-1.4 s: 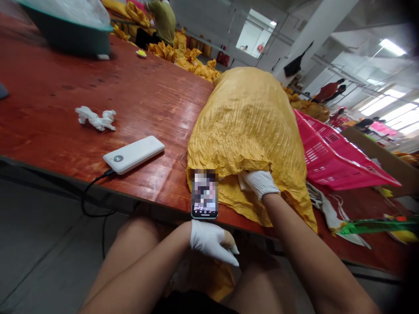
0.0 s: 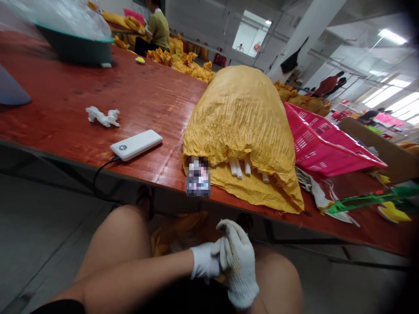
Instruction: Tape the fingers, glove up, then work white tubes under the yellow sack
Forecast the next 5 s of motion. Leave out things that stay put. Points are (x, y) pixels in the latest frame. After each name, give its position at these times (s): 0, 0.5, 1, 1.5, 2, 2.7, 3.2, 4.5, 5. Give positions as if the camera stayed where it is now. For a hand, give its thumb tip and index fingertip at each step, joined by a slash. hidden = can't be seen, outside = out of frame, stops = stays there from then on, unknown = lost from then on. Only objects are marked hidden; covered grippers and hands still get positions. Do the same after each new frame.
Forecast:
white tube: hidden hidden hidden (222, 237) (221, 251) (214, 249) (218, 250) (224, 232) (233, 238)
right hand: (228, 229)/(222, 229) (230, 220)/(229, 214) (200, 156)/(202, 159) (235, 238)/(226, 234) (234, 252)/(223, 249) (227, 249)/(218, 249) (231, 250)/(221, 250) (242, 216)/(231, 209) (252, 226)/(241, 217)

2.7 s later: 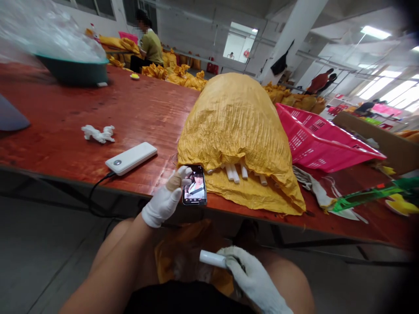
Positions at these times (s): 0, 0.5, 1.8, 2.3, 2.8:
white tube: (214, 259) (219, 260) (224, 239) (233, 246) hidden
left hand: (181, 188)/(186, 167) (188, 179)/(191, 165) (238, 256)/(241, 252) (239, 270)/(242, 258) unknown
right hand: (228, 258)/(218, 259) (232, 258)/(222, 260) (239, 222)/(229, 215) (251, 232)/(240, 223) (248, 224)/(249, 214)

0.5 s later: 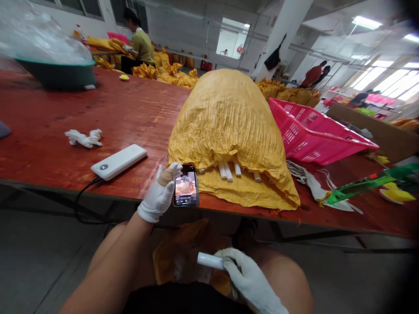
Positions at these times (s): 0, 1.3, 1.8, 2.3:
white tube: (211, 261) (218, 239) (226, 245) hidden
left hand: (176, 180)/(180, 165) (232, 255)/(236, 250) (233, 269)/(237, 257) unknown
right hand: (225, 259)/(215, 260) (230, 221)/(221, 215) (243, 230)/(233, 221) (241, 222)/(242, 212)

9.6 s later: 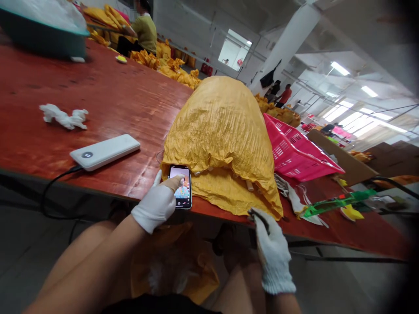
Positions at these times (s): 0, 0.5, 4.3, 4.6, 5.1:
right hand: (257, 218)/(255, 211) (247, 183)/(250, 184) (227, 222)/(223, 214) (239, 184)/(240, 185) (241, 183)/(242, 180)

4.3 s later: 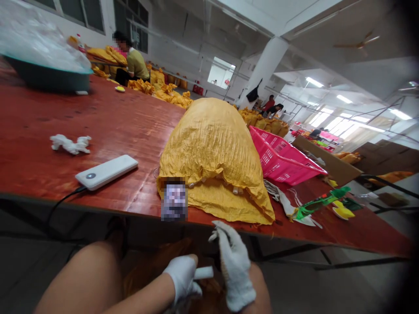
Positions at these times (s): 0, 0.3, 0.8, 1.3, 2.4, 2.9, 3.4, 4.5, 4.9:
left hand: (205, 272)/(199, 271) (192, 280)/(190, 264) (205, 276)/(205, 264) (204, 276)/(204, 266) unknown
right hand: (220, 227)/(216, 221) (231, 192)/(232, 193) (232, 190)/(233, 188) (235, 192)/(237, 183) (205, 235)/(202, 227) (211, 233)/(205, 228) (219, 247)/(217, 241) (236, 191)/(238, 195) (229, 186)/(236, 190)

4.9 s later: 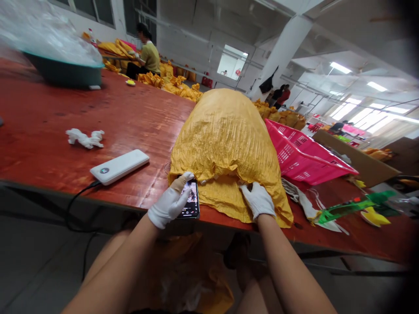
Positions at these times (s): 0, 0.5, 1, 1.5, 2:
left hand: (189, 191)/(193, 175) (184, 193)/(188, 176) (183, 193)/(189, 181) (177, 191)/(181, 179) (188, 194)/(187, 180)
right hand: (243, 184)/(250, 189) (246, 187)/(250, 191) (249, 187)/(250, 188) (241, 189)/(244, 189) (263, 215)/(261, 212)

